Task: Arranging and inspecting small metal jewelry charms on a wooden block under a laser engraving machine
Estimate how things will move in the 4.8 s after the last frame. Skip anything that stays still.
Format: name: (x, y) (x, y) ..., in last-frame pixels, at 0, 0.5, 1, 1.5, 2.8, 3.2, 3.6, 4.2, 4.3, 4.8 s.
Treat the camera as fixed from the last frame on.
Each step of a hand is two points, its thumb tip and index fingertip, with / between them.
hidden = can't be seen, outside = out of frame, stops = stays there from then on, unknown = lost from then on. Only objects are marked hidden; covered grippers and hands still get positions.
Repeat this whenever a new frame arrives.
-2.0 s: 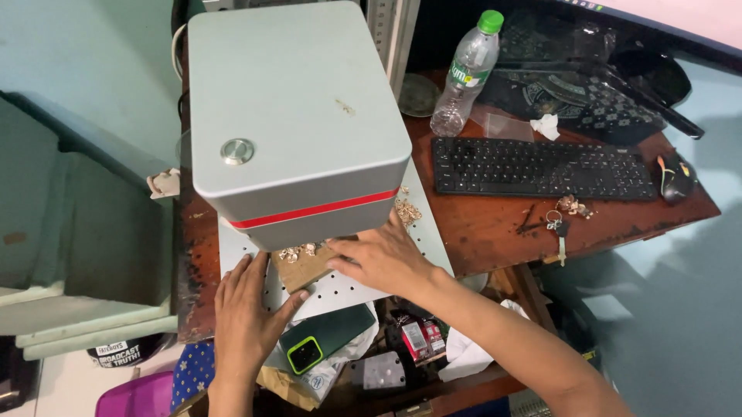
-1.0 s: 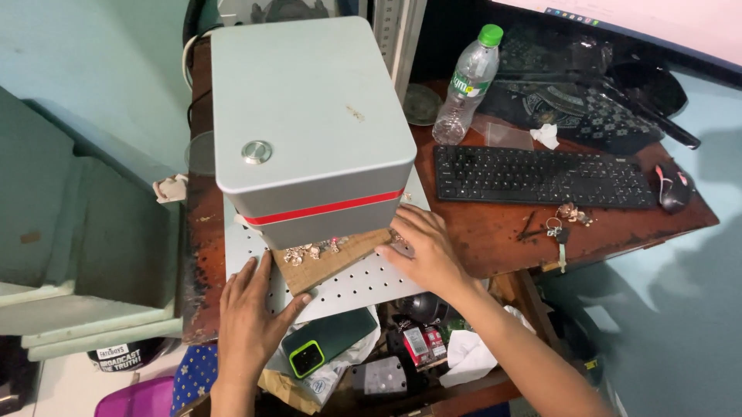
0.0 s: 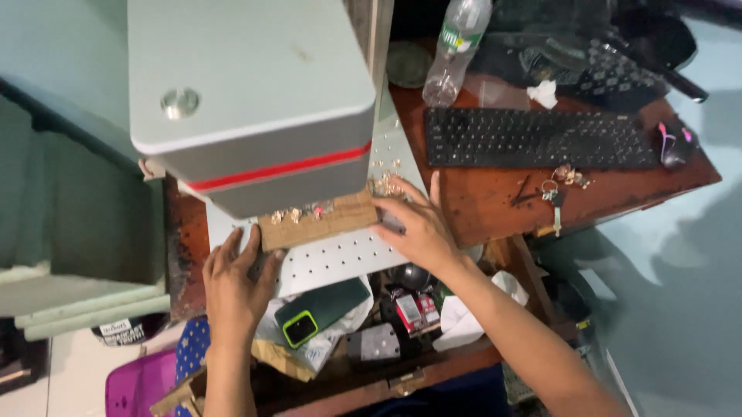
left hand: (282, 255)/(257, 227) (281, 253)/(256, 225) (282, 253)/(258, 224) (281, 251)/(258, 224) (277, 257)/(248, 223) (277, 261)/(244, 226) (279, 258)/(262, 228) (252, 224)/(244, 212) (220, 225)/(217, 213) (266, 238)/(263, 223)
right hand: (369, 228)/(370, 202) (371, 228)/(373, 208) (373, 228)/(374, 208) (374, 228)/(375, 208) (356, 215)/(358, 201) (311, 213)/(320, 211) (317, 207)/(318, 206) (337, 226)/(331, 222) (320, 259)/(312, 254) (303, 271)/(298, 266)

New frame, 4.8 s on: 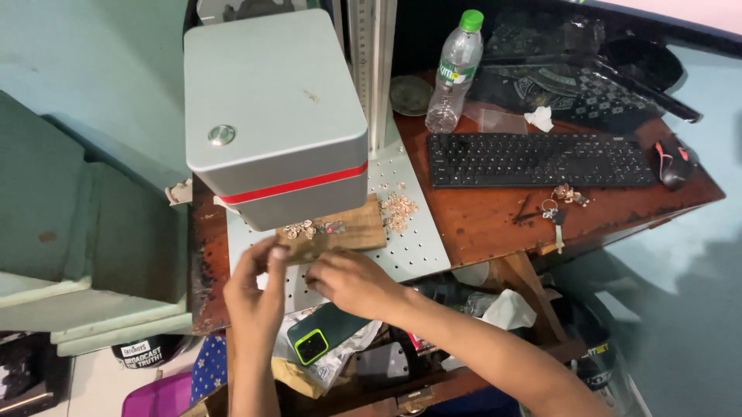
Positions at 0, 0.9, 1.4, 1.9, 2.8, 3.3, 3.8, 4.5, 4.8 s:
small metal charm: hidden (398, 305) (395, 303) (391, 285) (394, 315) (397, 320) (397, 213) hidden hidden
left hand: (281, 254)/(279, 241) (381, 303)/(399, 302) (392, 329)/(399, 293) (389, 297)/(384, 283) (389, 312)/(387, 327) (402, 319)/(402, 329) (262, 292)/(276, 274) (187, 275)/(210, 264) (196, 271)/(222, 263)
right hand: (315, 286)/(310, 282) (400, 322)/(405, 273) (409, 304)/(418, 285) (400, 294)/(404, 284) (400, 318)/(396, 301) (406, 317)/(401, 310) (399, 213)/(398, 218) (313, 221)/(328, 223) (305, 219)/(315, 212)

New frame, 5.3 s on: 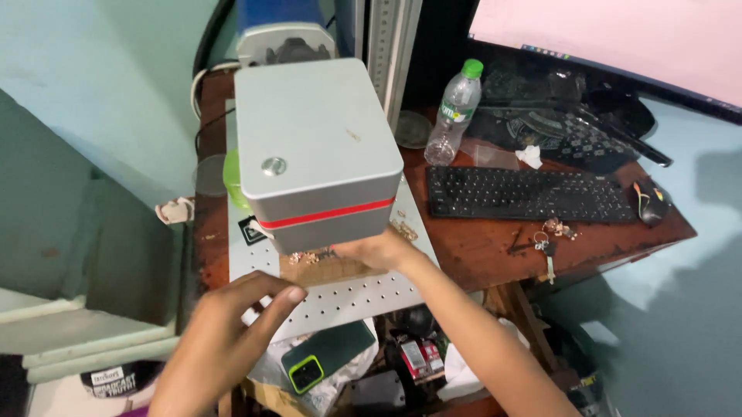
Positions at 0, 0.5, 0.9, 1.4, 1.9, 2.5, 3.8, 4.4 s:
small metal charm: hidden (337, 259) (335, 271) (334, 282) (339, 276) (333, 249) stops
left hand: (299, 289)/(301, 295) (342, 269)/(341, 252) (330, 269)/(341, 272) (332, 276)/(338, 282) (334, 273)/(340, 275) (325, 269)/(327, 254) (338, 271)/(332, 250) (335, 271)/(332, 253)
right hand: (330, 244)/(334, 226) (343, 259)/(341, 258) (339, 276)/(336, 266) (336, 276)/(329, 270) (345, 269)/(340, 270) (334, 241)/(344, 242) (361, 235)/(364, 238) (325, 234)/(330, 238)

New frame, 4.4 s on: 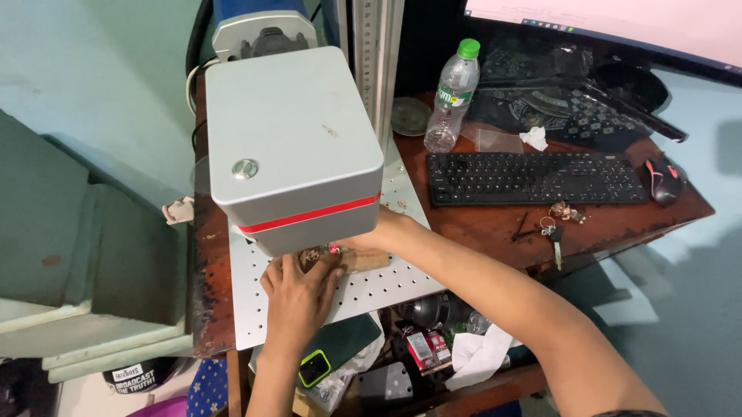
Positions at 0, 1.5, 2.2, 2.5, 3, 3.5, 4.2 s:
rectangular wooden block: (344, 256) (337, 251) (329, 252) (327, 253) (327, 254) (330, 259) (330, 259)
left hand: (338, 273)/(334, 255) (295, 291)/(273, 270) (294, 284)/(275, 266) (294, 285)/(275, 265) (296, 286)/(277, 265) (297, 286)/(275, 264) (294, 289)/(272, 261)
right hand: (326, 236)/(332, 240) (377, 284)/(377, 238) (377, 289)/(380, 235) (379, 287)/(380, 233) (383, 285)/(382, 231) (381, 287)/(382, 233) (378, 280)/(377, 227)

